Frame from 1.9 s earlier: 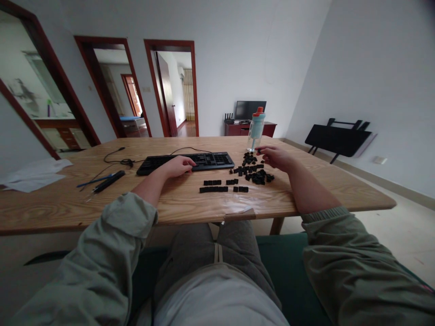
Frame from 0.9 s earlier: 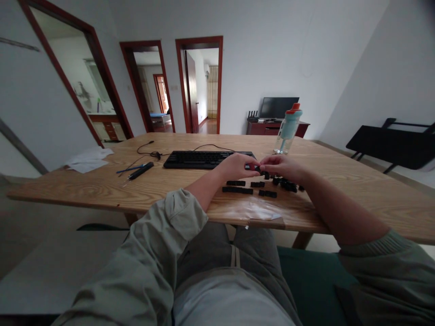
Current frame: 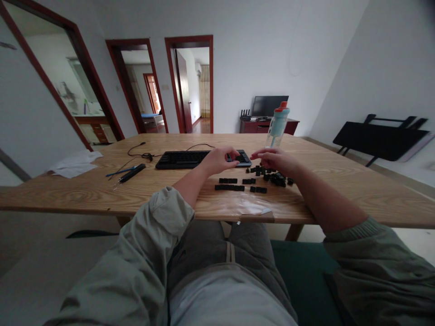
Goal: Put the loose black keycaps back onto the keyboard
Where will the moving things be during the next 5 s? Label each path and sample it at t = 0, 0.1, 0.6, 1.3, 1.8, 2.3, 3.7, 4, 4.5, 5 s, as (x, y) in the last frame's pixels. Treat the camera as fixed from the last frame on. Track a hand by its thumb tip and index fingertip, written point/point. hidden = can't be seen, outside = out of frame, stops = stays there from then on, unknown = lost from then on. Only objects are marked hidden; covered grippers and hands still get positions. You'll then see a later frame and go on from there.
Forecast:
black keycap: (236, 155) (236, 155) (212, 151) (162, 161) (161, 160) (160, 160) hidden hidden hidden hidden
left hand: (238, 164)/(239, 158) (238, 163)/(238, 157) (213, 156)/(214, 150) (165, 163)/(161, 163) (163, 162)/(160, 164) (161, 162)/(160, 164) (160, 164)/(163, 162) stops
right hand: (257, 157)/(253, 158) (261, 153)/(258, 155) (271, 150)/(271, 153) (269, 153)/(270, 156) (270, 154)/(269, 157) (269, 156)/(270, 159) (269, 159)/(271, 162) (270, 158)/(271, 162) (286, 147)/(284, 150) (308, 148)/(304, 150)

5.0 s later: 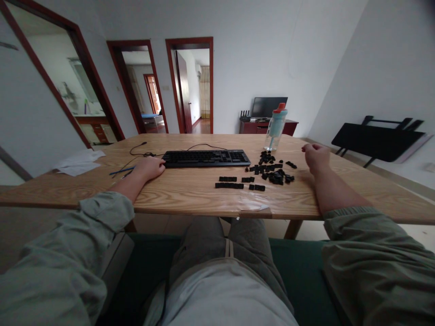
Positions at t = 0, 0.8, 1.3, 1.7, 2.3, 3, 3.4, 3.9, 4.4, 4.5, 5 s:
left hand: (163, 165)/(165, 162) (160, 163)/(164, 162) (161, 161)/(164, 160) (171, 157)/(175, 157) (192, 151)/(196, 151) (180, 151)/(184, 152) stops
right hand: (305, 147)/(301, 149) (294, 159)/(293, 161) (286, 164)/(290, 166) (284, 161)/(290, 165) (283, 159)/(287, 160) (287, 158)/(287, 165) (285, 160)/(286, 165) (287, 163)/(287, 166) (286, 158)/(286, 159) (286, 155)/(286, 156) (282, 157)/(287, 160)

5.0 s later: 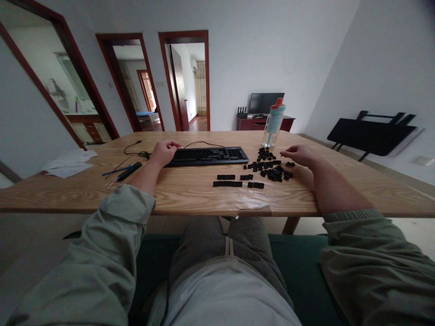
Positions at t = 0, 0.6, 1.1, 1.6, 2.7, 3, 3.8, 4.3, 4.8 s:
black keycap: (281, 153) (247, 150) (243, 153) (225, 148) (196, 157) stops
left hand: (175, 148)/(180, 147) (241, 157)/(245, 150) (242, 156)/(244, 151) (224, 152)/(226, 146) (196, 159)/(199, 155) (197, 159)/(199, 156) (197, 159)/(198, 158) stops
right hand: (280, 154)/(284, 157) (249, 150)/(246, 150) (248, 155)/(244, 153) (253, 148)/(252, 151) (264, 152)/(264, 155) stops

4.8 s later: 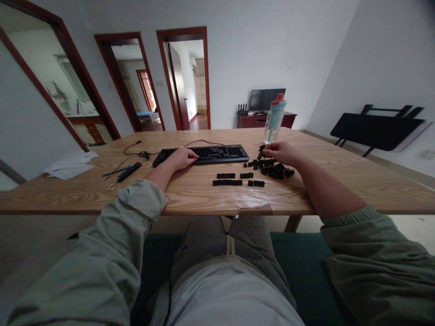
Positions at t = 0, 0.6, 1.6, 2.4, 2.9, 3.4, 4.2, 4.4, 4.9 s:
left hand: (196, 159)/(199, 159) (194, 161)/(199, 160) (197, 161)/(196, 159) (200, 161)/(197, 161) (195, 160)/(198, 162) (197, 161)/(199, 164) (193, 162)/(197, 163) (194, 161)/(197, 163) (174, 151)/(177, 150)
right hand: (263, 152)/(264, 156) (268, 148)/(270, 151) (289, 146)/(288, 150) (284, 148)/(283, 151) (280, 147)/(280, 151) (277, 148)/(279, 153) (275, 148)/(277, 152) (275, 148)/(277, 152) (202, 157)/(203, 157)

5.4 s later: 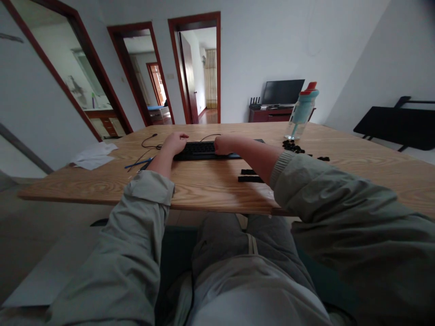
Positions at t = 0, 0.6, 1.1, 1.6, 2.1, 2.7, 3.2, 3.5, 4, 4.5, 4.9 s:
black keycap puller: (149, 164) (149, 164) (149, 164) (149, 164) (164, 149) (182, 130) (224, 138) (227, 137) (224, 141) (227, 141) (227, 142)
left hand: (185, 140)/(188, 138) (189, 150)/(192, 147) (189, 150)/(193, 148) (210, 151)/(211, 148) unknown
right hand: (216, 154)/(216, 152) (215, 155)/(215, 152) (223, 151)/(221, 153) (296, 138)/(291, 138) (303, 136)/(298, 135) (259, 130)/(255, 128) (223, 133)/(227, 135) (225, 133)/(230, 135) (224, 132)/(230, 135) (226, 139)/(232, 137) (225, 139)/(232, 139)

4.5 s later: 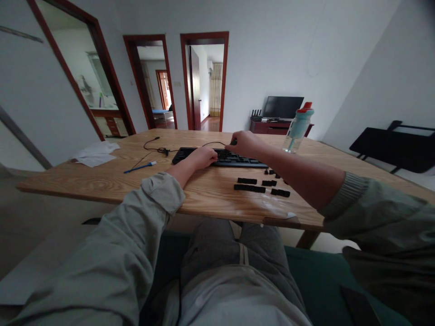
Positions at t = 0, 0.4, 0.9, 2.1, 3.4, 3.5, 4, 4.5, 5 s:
black keycap puller: (226, 150) (226, 151) (220, 149) (221, 155) (224, 141) (221, 140) (218, 136) (212, 136) (197, 128)
right hand: (226, 148)/(232, 147) (225, 148)/(231, 148) (223, 140)/(227, 142) (227, 151)/(227, 152) (222, 145)/(220, 131) (223, 146)/(223, 129) (219, 161)/(220, 157) (216, 160)/(218, 161) (217, 147)/(218, 149)

